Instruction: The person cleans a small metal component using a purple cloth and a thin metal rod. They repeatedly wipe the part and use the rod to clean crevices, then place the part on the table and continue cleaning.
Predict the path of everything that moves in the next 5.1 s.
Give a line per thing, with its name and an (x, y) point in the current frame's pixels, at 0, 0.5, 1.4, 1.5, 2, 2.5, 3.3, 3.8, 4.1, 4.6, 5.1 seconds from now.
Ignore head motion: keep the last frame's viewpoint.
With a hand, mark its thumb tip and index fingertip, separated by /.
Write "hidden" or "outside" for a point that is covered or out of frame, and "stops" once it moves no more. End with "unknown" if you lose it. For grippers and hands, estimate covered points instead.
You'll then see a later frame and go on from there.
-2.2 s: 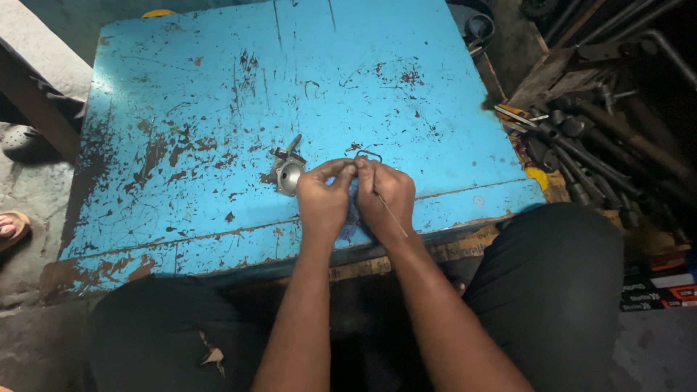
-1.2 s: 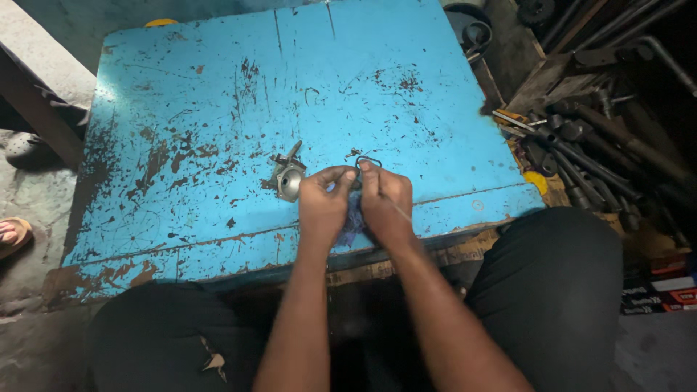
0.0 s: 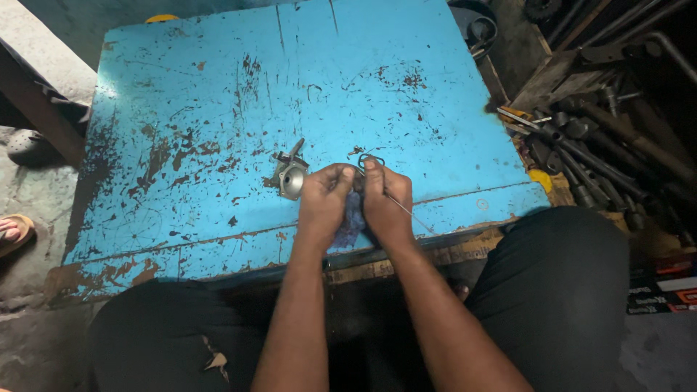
thin metal rod: (403, 208) (425, 174) (427, 172) (428, 175) (410, 177) (390, 182) (414, 194) (441, 185) (434, 154) (417, 163) (412, 162)
small brass jet: (355, 169) (362, 177) (361, 181) (361, 185) (357, 188) (354, 181) (351, 177) (348, 167) (350, 164) (345, 166) (341, 162)
left hand: (352, 170)/(360, 174) (361, 175)/(367, 183) (359, 180)/(368, 189) (360, 183)/(366, 195) (357, 184)/(358, 202) (353, 176)/(359, 192) (351, 181)/(354, 171) (346, 171)/(347, 164) (350, 171)/(348, 163) (343, 170)/(346, 161) (340, 167)/(342, 163)
right hand: (369, 162)/(360, 176) (376, 153)/(390, 189) (370, 156)/(389, 191) (375, 157)/(389, 194) (376, 156)/(390, 195) (391, 145)/(386, 191) (367, 203)/(356, 194) (402, 153)/(387, 138) (387, 147)/(389, 127) (376, 158)/(362, 153) (368, 157)/(362, 153)

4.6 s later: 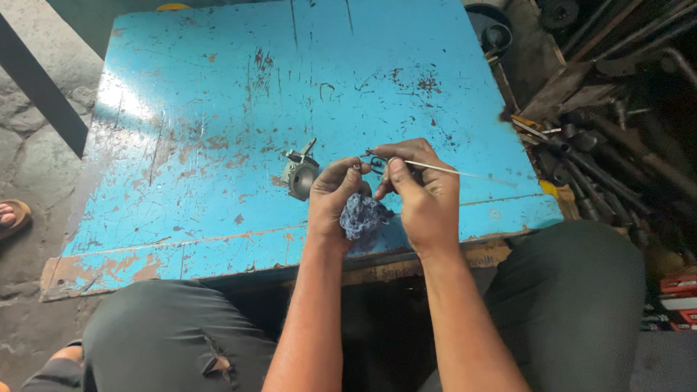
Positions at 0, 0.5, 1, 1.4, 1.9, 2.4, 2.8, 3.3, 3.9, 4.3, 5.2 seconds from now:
thin metal rod: (433, 168) (429, 166) (418, 171) (397, 179) (409, 171) (391, 171) (429, 161) (412, 169) (404, 176) (401, 184) (402, 185)
purple cloth: (363, 217) (360, 215) (359, 214) (355, 211) (356, 208) (356, 197) (362, 200) (361, 199) (360, 202) stops
left hand: (356, 171)/(359, 162) (352, 168)/(354, 163) (351, 168)/(352, 163) (350, 167)/(352, 160) (344, 164)/(344, 160) (344, 165)/(348, 164) (349, 164)/(352, 159) (349, 164)/(353, 162) (353, 168)/(352, 161) stops
right hand: (392, 160)/(378, 155) (385, 159)/(378, 155) (373, 165)/(369, 161) (363, 168)/(363, 159) (381, 172)/(375, 171) (363, 190)/(361, 181) (380, 161)/(378, 159) (377, 166)/(374, 158) (373, 168)/(370, 157) stops

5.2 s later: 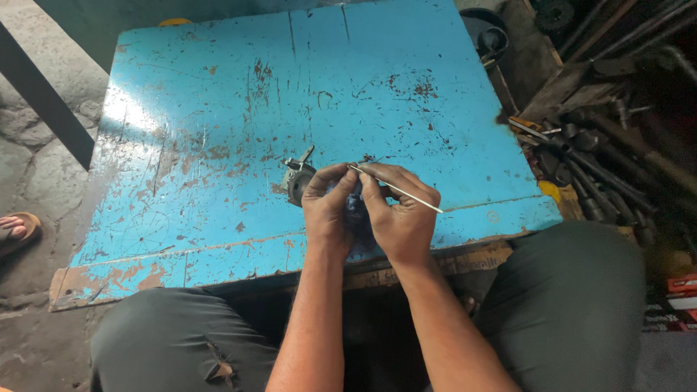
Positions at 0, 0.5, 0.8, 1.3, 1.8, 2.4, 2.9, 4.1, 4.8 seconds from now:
thin metal rod: (397, 189) (413, 179) (403, 188) (417, 174) (411, 194) (400, 175) (423, 166) (421, 167) (389, 220)
purple cloth: (354, 207) (361, 212) (359, 214) (365, 218) (363, 209) (366, 202) (367, 206) (368, 210) (361, 215)
small brass jet: (351, 167) (361, 170) (361, 167) (372, 172) (366, 167) (360, 170) stops
left hand: (353, 176)/(346, 168) (359, 179)/(352, 169) (359, 179)/(353, 168) (368, 181)/(365, 172) (361, 176)/(357, 164) (359, 175)/(358, 167) (351, 172)/(363, 178) (365, 181)/(360, 170) (361, 176)/(359, 163)
right hand: (365, 177)/(364, 164) (374, 173)/(372, 167) (372, 172)/(369, 163) (383, 171)/(381, 163) (376, 172)/(377, 161) (376, 171)/(371, 166) (376, 172)/(369, 171) (373, 170)/(369, 168) (363, 179)/(364, 164)

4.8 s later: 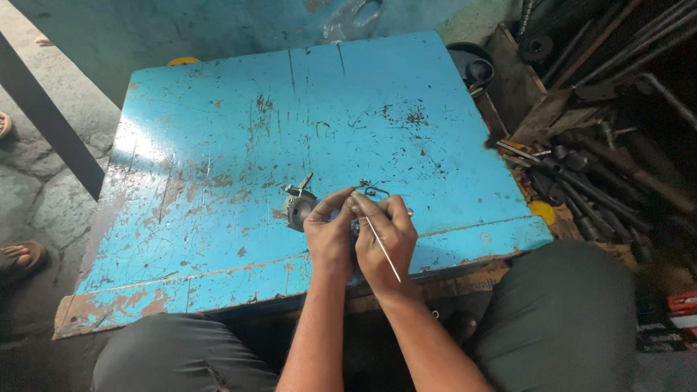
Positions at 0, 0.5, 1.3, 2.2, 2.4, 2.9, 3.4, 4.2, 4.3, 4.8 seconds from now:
thin metal rod: (380, 244) (426, 208) (429, 229) (429, 207) (419, 196) (403, 211) (385, 227) (384, 230) (383, 230) (409, 215)
purple cloth: (355, 240) (362, 233) (357, 232) (338, 274) (340, 276) (337, 270) hidden hidden hidden hidden
small brass jet: (353, 195) (340, 192) (343, 192) (362, 231) (362, 227) (348, 220) (352, 222) (355, 224) (357, 223) (367, 216)
left hand: (354, 202)/(352, 190) (338, 191)/(350, 192) (339, 196)/(345, 192) (357, 235)/(358, 223) (356, 234)/(359, 223) (338, 224)/(340, 214) (352, 226)/(347, 217) (348, 227)/(353, 220) (350, 228)/(353, 226) (338, 210)/(336, 213)
right hand: (355, 206)/(355, 191) (394, 196)/(386, 191) (409, 194)/(402, 185) (406, 183)/(399, 179) (400, 186)/(397, 182) (381, 195)/(381, 188) (366, 216)/(362, 203) (365, 217)/(363, 204) (365, 214)/(362, 202) (394, 199)/(393, 195)

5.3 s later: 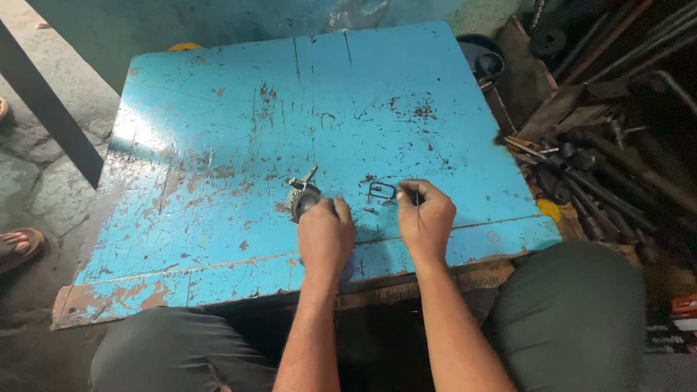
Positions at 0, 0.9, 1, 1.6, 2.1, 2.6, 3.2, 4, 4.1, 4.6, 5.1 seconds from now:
thin metal rod: (418, 211) (385, 219) (383, 218) (379, 226) (368, 214) (393, 207) (378, 223) (392, 206) (394, 206) (381, 202) (369, 198)
purple cloth: hidden hidden hidden (358, 223) (353, 225) hidden hidden hidden hidden (350, 267) hidden
black rubber gasket: (382, 191) (382, 191) (382, 191) (382, 191) (382, 191) (382, 191) (382, 191) (378, 188) (378, 189) (396, 186) hidden
left hand: (339, 196)/(337, 212) (343, 211)/(346, 199) (343, 209)/(345, 198) (345, 214)/(344, 203) (341, 211)/(340, 200) (345, 212)/(343, 203) (339, 211)/(339, 202) (338, 208)/(336, 198) stops
right hand: (402, 191)/(404, 182) (384, 205)/(374, 195) (386, 206)/(374, 194) (373, 207)/(358, 194) (365, 201)/(354, 191) (378, 193)/(378, 180) (367, 206)/(364, 194) (386, 200)/(386, 181) (384, 199)/(383, 181) (405, 184)/(405, 173) (363, 181)/(360, 176)

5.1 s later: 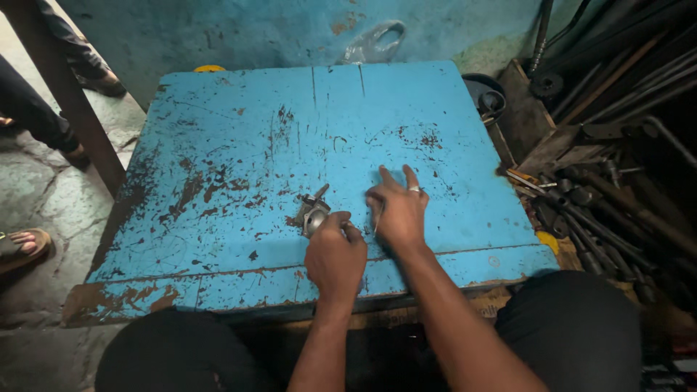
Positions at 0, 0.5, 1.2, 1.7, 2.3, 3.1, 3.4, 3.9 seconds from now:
thin metal rod: (378, 221) (396, 222) hidden hidden hidden (399, 236) stops
purple cloth: hidden hidden (363, 283) (361, 280) (354, 269) stops
left hand: (349, 226)/(346, 217) (350, 220)/(347, 212) (364, 223)/(366, 212) (359, 219)/(359, 215) (363, 219)/(356, 207) stops
right hand: (374, 204)/(371, 199) (401, 189)/(400, 186) (375, 211)/(369, 212) (373, 220)/(371, 215) (366, 223)/(366, 216) (367, 222)/(366, 215) (369, 221)/(367, 215) (385, 224)/(382, 215)

